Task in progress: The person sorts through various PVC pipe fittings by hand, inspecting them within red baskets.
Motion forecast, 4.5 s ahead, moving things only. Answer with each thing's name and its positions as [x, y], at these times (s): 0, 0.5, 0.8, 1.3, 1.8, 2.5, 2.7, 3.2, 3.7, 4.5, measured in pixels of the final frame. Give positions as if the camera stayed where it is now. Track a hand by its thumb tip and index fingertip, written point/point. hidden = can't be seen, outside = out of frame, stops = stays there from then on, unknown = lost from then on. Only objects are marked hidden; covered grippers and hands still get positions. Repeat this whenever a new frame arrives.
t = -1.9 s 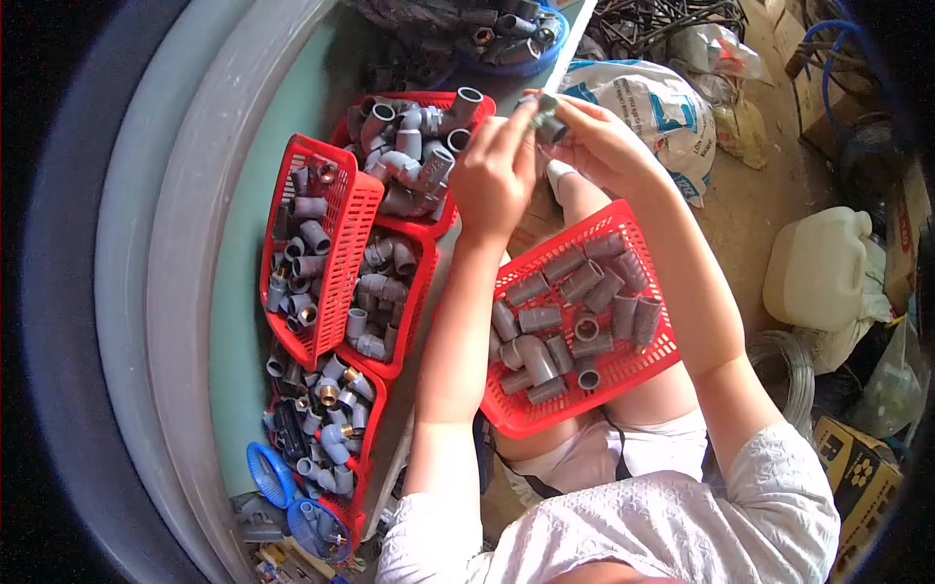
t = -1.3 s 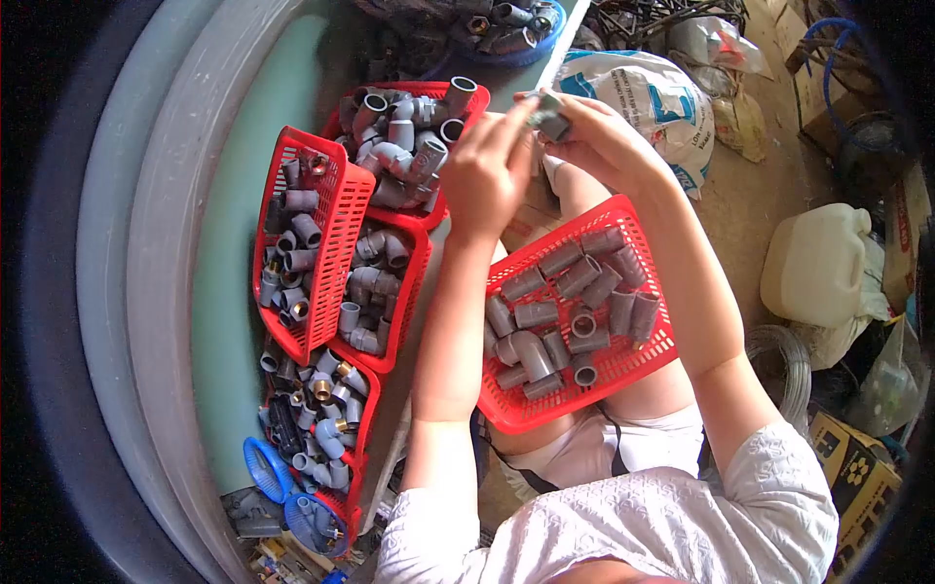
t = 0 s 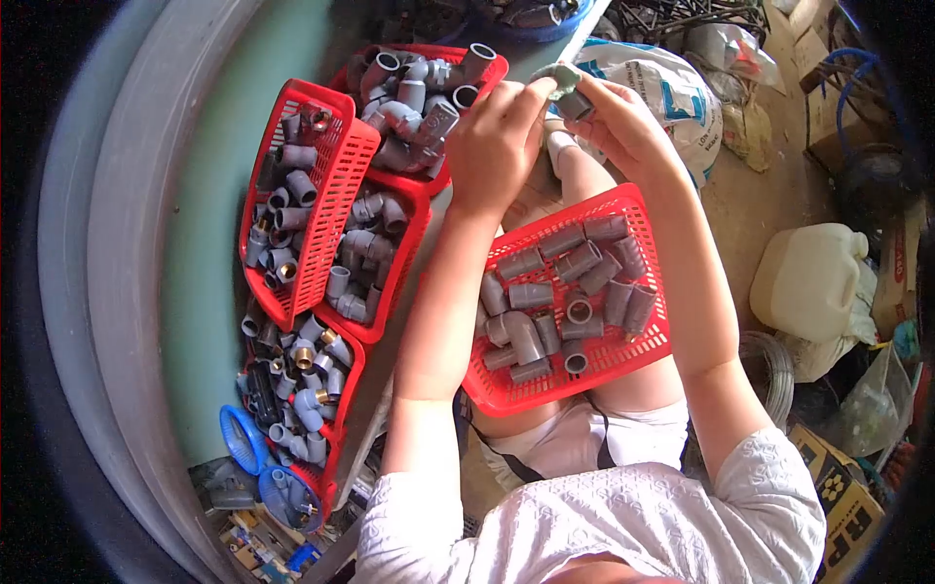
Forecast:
small green scouring pad: [557, 77] [594, 98] [584, 94] [595, 106] [553, 77] [568, 83] [585, 100] [612, 116] [555, 74] [559, 76]
left hand: [542, 106]/[550, 83] [573, 121]/[579, 96] [567, 119]/[565, 93] [571, 124]/[576, 105] [542, 101]/[538, 83] [558, 106]/[554, 88] [565, 113]/[568, 91] [582, 133]/[589, 108] [549, 100]/[548, 82] [558, 106]/[552, 87]
right hand: [570, 74]/[550, 73] [578, 64]/[559, 66] [576, 68]/[554, 79] [575, 70]/[561, 76] [578, 67]/[562, 75] [577, 79]/[562, 81] [580, 75]/[562, 82] [585, 69]/[568, 83] [573, 72]/[559, 81] [590, 62]/[574, 71]

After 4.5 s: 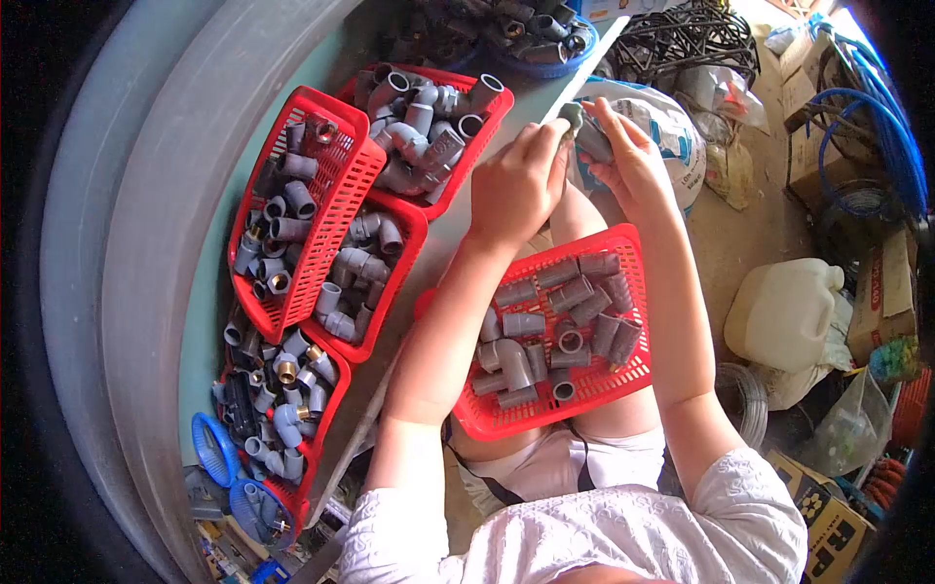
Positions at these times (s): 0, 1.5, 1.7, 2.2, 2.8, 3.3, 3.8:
small green scouring pad: [570, 117] [579, 121] [602, 142] [592, 151] [592, 134] [603, 149] [580, 133]
gray PVC pipe coupling: [592, 140] [580, 146] [578, 132] [571, 139] [589, 154] [576, 135] [580, 147]
left hand: [566, 145]/[562, 127] [564, 145]/[568, 124] [582, 161]/[590, 142] [566, 164]/[581, 147] [578, 151]/[588, 133] [582, 167]/[598, 148] [565, 158]/[567, 132]
right hand: [599, 105]/[580, 112] [587, 120]/[568, 124] [593, 111]/[571, 115] [580, 117]/[563, 132] [592, 121]/[571, 125] [588, 113]/[564, 122] [591, 116]/[564, 121]

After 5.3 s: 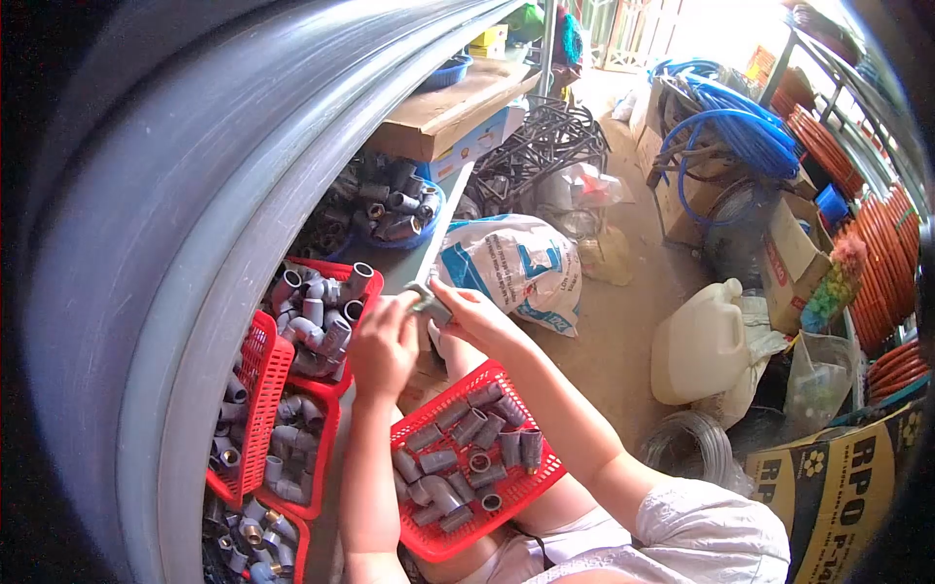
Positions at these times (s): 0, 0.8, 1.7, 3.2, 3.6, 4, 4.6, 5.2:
small green scouring pad: [418, 293] [442, 309] [424, 310] hidden hidden [433, 302] [380, 293] [415, 306]
gray PVC pipe coupling: [434, 308] [432, 300] [434, 315] [430, 304] [432, 302] [441, 309] [445, 458] [445, 458]
left hand: [410, 315]/[414, 296] [430, 325]/[433, 307] [418, 328]/[420, 310] [441, 341]/[445, 322] [439, 336]/[441, 316] [428, 324]/[428, 308] [380, 314]/[375, 298] [414, 327]/[411, 313]
right hand: [432, 284]/[418, 301] [438, 279]/[423, 288] [431, 287]/[424, 296] [431, 280]/[419, 300] [432, 285]/[421, 298] [439, 279]/[430, 305] [394, 441]/[406, 433] [233, 413]/[228, 391]

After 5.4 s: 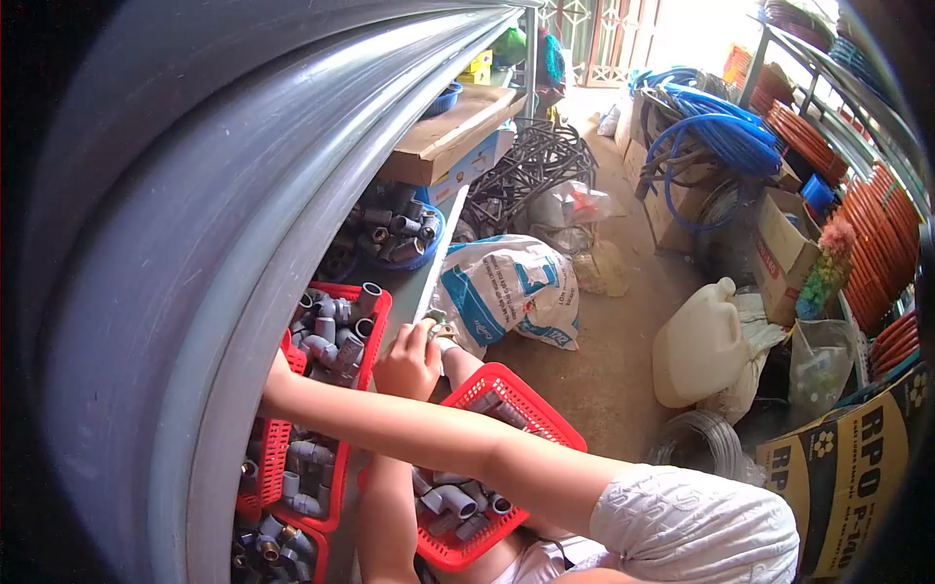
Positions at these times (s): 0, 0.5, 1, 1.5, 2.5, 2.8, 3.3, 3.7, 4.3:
small green scouring pad: [435, 317] [438, 322] [412, 329] [417, 297] [410, 289] [427, 316] [421, 286] [455, 308] [437, 302]
gray PVC pipe coupling: hidden hidden [409, 279] [413, 289] [420, 306] [414, 295] [430, 307] [435, 302] [426, 304]
left hand: [435, 338]/[431, 324] [438, 340]/[434, 325] [413, 334]/[406, 323] [421, 317]/[416, 305] [412, 310]/[408, 291] [416, 329]/[410, 312] [418, 306]/[415, 290] [443, 330]/[450, 308] [431, 323]/[430, 305]
right hand: [241, 424]/[232, 396] [223, 428]/[212, 397] [411, 266]/[392, 259] [416, 300]/[410, 317] [418, 285]/[413, 291] [420, 288]/[407, 285] [439, 294]/[425, 293] [440, 286]/[433, 298] [434, 291]/[425, 304]

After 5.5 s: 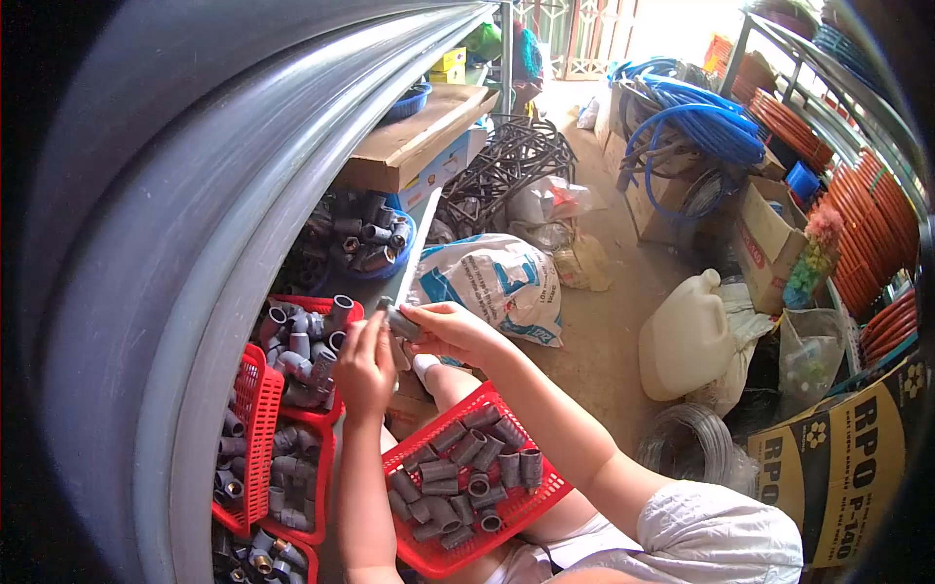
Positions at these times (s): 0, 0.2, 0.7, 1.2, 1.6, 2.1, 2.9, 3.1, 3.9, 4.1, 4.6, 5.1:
small green scouring pad: [386, 307] [404, 316] [417, 325] [384, 312] [405, 327] [402, 316] [407, 320] [384, 309] [409, 324] [390, 316] [412, 319] [392, 313]
left hand: [387, 331]/[387, 314] [398, 337]/[397, 318] [409, 349]/[412, 328] [384, 335]/[380, 318] [397, 342]/[396, 325] [396, 336]/[397, 318] [402, 348]/[406, 326] [384, 330]/[383, 312] [401, 347]/[404, 328] [393, 339]/[391, 323] [406, 344]/[408, 324] [392, 337]/[393, 318]

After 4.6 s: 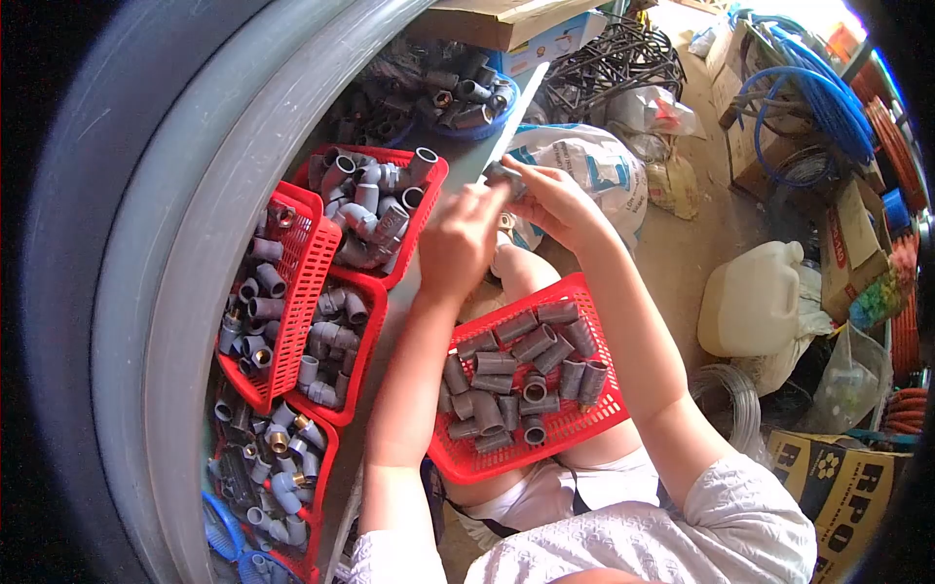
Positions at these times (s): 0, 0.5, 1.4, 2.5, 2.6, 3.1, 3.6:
small green scouring pad: [510, 184] [487, 172] [479, 167] [485, 177] [515, 193] [488, 176] [486, 168]
left hand: [496, 211]/[504, 188] [481, 200]/[487, 178] [477, 193]/[481, 176] [482, 202]/[486, 180] [504, 222]/[514, 199] [483, 203]/[487, 181] [483, 198]/[488, 175]
right hand: [510, 156]/[491, 169] [504, 164]/[498, 177] [505, 166]/[497, 180] [506, 168]/[496, 183] [507, 166]/[498, 181] [503, 163]/[494, 186] [504, 163]/[494, 188]

